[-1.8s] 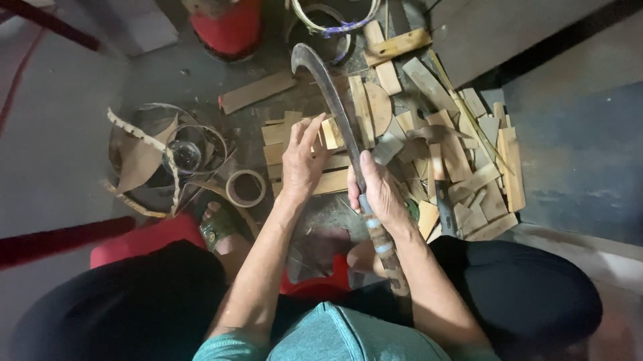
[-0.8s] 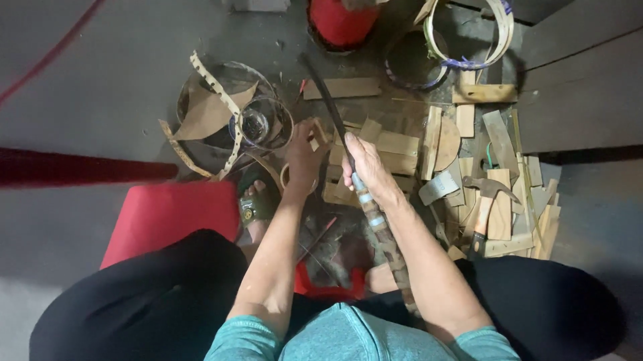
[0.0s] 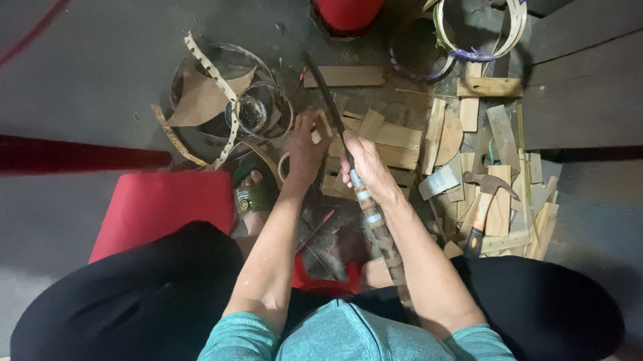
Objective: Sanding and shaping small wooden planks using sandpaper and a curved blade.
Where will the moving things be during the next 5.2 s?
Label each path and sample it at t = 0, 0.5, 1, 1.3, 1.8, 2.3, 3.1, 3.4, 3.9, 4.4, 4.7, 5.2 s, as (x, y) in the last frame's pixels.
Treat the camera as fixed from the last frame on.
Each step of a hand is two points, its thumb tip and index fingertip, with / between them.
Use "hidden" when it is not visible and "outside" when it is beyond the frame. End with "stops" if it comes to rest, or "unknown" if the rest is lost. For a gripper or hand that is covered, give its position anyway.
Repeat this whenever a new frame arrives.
curved billhook blade with wooden handle: (348, 155) (348, 155) (347, 153) (347, 151) (345, 160) (344, 149) (338, 170) (341, 167) (340, 178) (335, 178) (332, 179) (344, 166)
small pale wooden plank: (321, 126) (321, 126) (320, 126) (320, 121) (319, 131) (317, 119) (313, 137) (319, 134) (315, 141) (315, 142) (313, 151) (311, 144)
left hand: (331, 134)/(320, 111) (330, 135)/(319, 111) (328, 136)/(319, 112) (324, 130)/(318, 112) (325, 136)/(316, 112) (326, 133)/(313, 110) (307, 127)/(311, 128) (315, 138)/(309, 121) (298, 119)/(300, 115) (266, 115)/(269, 114) (287, 121)/(286, 121) (281, 114)/(302, 134)
right hand: (343, 131)/(340, 164) (342, 125)/(339, 165) (342, 130)/(338, 165) (342, 132)/(338, 161) (341, 138)/(338, 170) (339, 135)/(336, 165) (335, 138)/(332, 173) (331, 146)/(330, 163) (328, 164)/(323, 149) (324, 159)/(322, 155) (324, 154)/(322, 152) (330, 156)/(329, 161)

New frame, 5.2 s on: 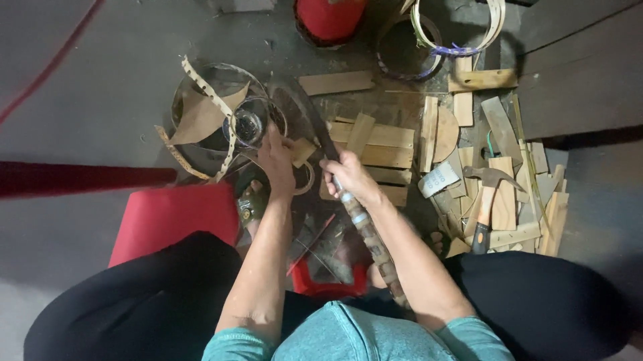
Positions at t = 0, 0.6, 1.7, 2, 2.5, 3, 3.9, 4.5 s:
curved billhook blade with wooden handle: (335, 170) (431, 177) (476, 216) (444, 225) (367, 187) (339, 173) (334, 178) (333, 177)
small pale wooden plank: (302, 151) (375, 142) (455, 214) (366, 177) (297, 140) (305, 142) (303, 146) (305, 149)
left hand: (271, 125)/(293, 143) (278, 109)/(320, 157) (451, 224)/(424, 171) (369, 179)/(340, 128) (313, 142)/(295, 121) (315, 149)/(301, 126) (316, 150)/(305, 127) (310, 152)/(304, 133)
right hand: (321, 162)/(320, 166) (411, 184)/(406, 173) (474, 224)/(452, 216) (470, 209)/(406, 233) (372, 177)/(356, 156) (332, 148)/(326, 170) (324, 150)/(324, 179) (325, 150)/(324, 175)

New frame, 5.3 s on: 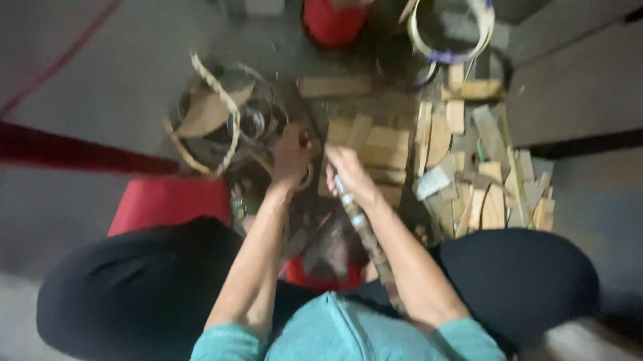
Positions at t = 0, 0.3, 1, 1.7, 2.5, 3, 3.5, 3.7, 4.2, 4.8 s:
curved billhook blade with wooden handle: (331, 168) (330, 169) (331, 162) (330, 168) (331, 162) (341, 155) (367, 166) (377, 165) (394, 163) (355, 161)
small pale wooden plank: (305, 139) (306, 141) (308, 129) (308, 134) (312, 131) (326, 110) (320, 116) (323, 122) (339, 123) (319, 122)
left hand: (310, 138)/(308, 130) (310, 138)/(307, 126) (309, 133)/(307, 126) (313, 140)/(308, 128) (310, 145)/(307, 127) (326, 132)/(312, 100) (301, 109)/(302, 81) (307, 111)/(298, 118) (324, 118)/(317, 141) (305, 120)/(305, 128)
right hand: (325, 140)/(320, 160) (325, 138)/(323, 166) (323, 139)/(322, 171) (323, 140)/(322, 173) (326, 144)/(321, 168) (337, 162)/(342, 125) (354, 173)/(343, 146) (360, 167)/(353, 176) (378, 165)/(375, 182) (341, 161)/(335, 155)

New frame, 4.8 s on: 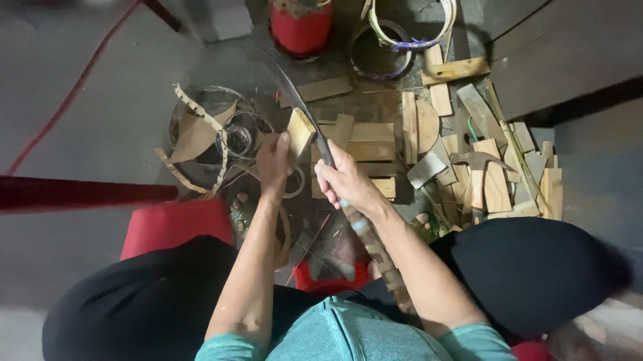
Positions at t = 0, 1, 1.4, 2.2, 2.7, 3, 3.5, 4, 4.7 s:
curved billhook blade with wooden handle: (330, 165) (316, 162) (316, 172) (316, 171) (318, 176) (318, 176) (321, 178) (317, 172) (416, 151)
small pale wooden plank: (298, 133) (292, 138) (295, 147) (295, 146) (296, 150) (297, 151) (296, 141) (294, 141) (355, 112)
left hand: (283, 133)/(286, 141) (302, 147)/(292, 143) (302, 153)/(292, 146) (287, 135)/(276, 132) (293, 138)/(289, 141) (296, 134)/(288, 137) (295, 126)/(287, 129) (306, 141)/(286, 123) (320, 107)/(317, 81)
right hand: (315, 168)/(309, 163) (307, 160)/(308, 155) (307, 161)/(309, 163) (304, 166)/(308, 176) (305, 172)/(308, 186) (308, 172)/(310, 186) (312, 177)/(313, 177) (309, 170)/(308, 183) (403, 152)/(400, 157)

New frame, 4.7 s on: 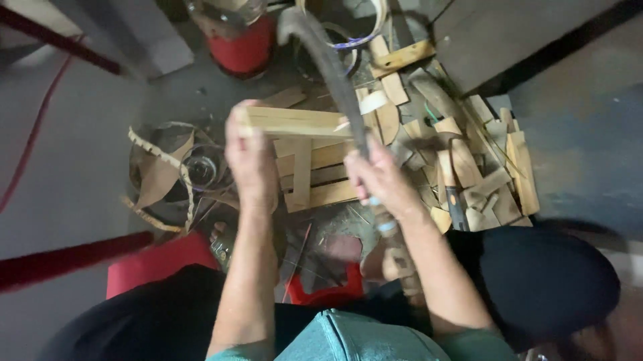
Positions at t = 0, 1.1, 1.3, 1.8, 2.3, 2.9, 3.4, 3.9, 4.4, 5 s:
curved billhook blade with wooden handle: (362, 150) (407, 196) (389, 218) (393, 210) (363, 228) (360, 233) (350, 236) (345, 236) outside (457, 158)
small pale wooden plank: (296, 123) (370, 191) (372, 203) (354, 234) (363, 219) (345, 228) (323, 234) (322, 232) (321, 218) (286, 198)
left hand: (258, 127)/(252, 101) (376, 159)/(381, 143) (377, 190)/(392, 179) (358, 213)/(382, 193) (359, 211)/(379, 222) (344, 210)/(364, 220) (322, 212)/(352, 207) (317, 215)/(347, 211) (341, 233)/(322, 188) (297, 171)/(296, 182)
right hand: (350, 154)/(348, 159) (415, 230)/(410, 199) (397, 257)/(397, 223) (398, 257)/(398, 225) (384, 269)/(379, 239) (381, 273)/(375, 241) (375, 276)/(372, 248) (377, 271)/(372, 241) (565, 287)/(617, 254) (453, 169)/(459, 145)

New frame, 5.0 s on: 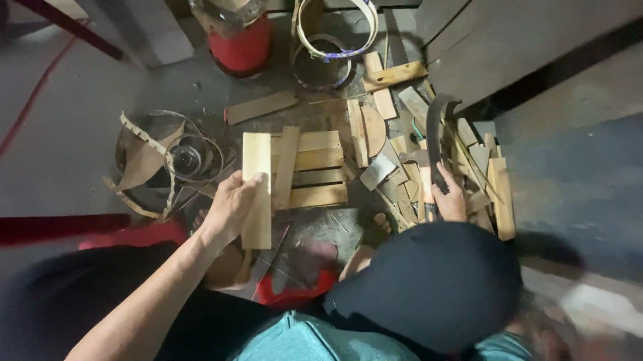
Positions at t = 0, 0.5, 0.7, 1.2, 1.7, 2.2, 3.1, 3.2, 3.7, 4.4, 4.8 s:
small pale wooden plank: (257, 191) (275, 196) (248, 173) (236, 140) (312, 173) (317, 191) (310, 189) (315, 186) (308, 189) (311, 185) (294, 178)
piece of sandpaper: (378, 171) (378, 171) (378, 171) (378, 171) (378, 171) (379, 171) (322, 176) (300, 188) (333, 165) (352, 163) (324, 171)
left hand: (270, 164)/(269, 176) (284, 200)/(276, 186) (255, 178)/(246, 174) (248, 172)/(236, 140) (302, 194)/(301, 178) (304, 205)/(304, 194) (292, 198)/(293, 194) (291, 198)/(291, 194) (287, 197)/(290, 194) (281, 192)/(283, 189) (269, 173)/(272, 163)
right hand: (433, 186)/(440, 163) (433, 182)/(432, 160) (435, 185)/(435, 168) (393, 166)/(393, 158) (393, 176)/(400, 175) (383, 175)/(385, 177) (317, 190)/(313, 180) (307, 198)/(301, 190) (323, 179)/(320, 177) (348, 163)/(347, 167) (322, 173)/(325, 165)

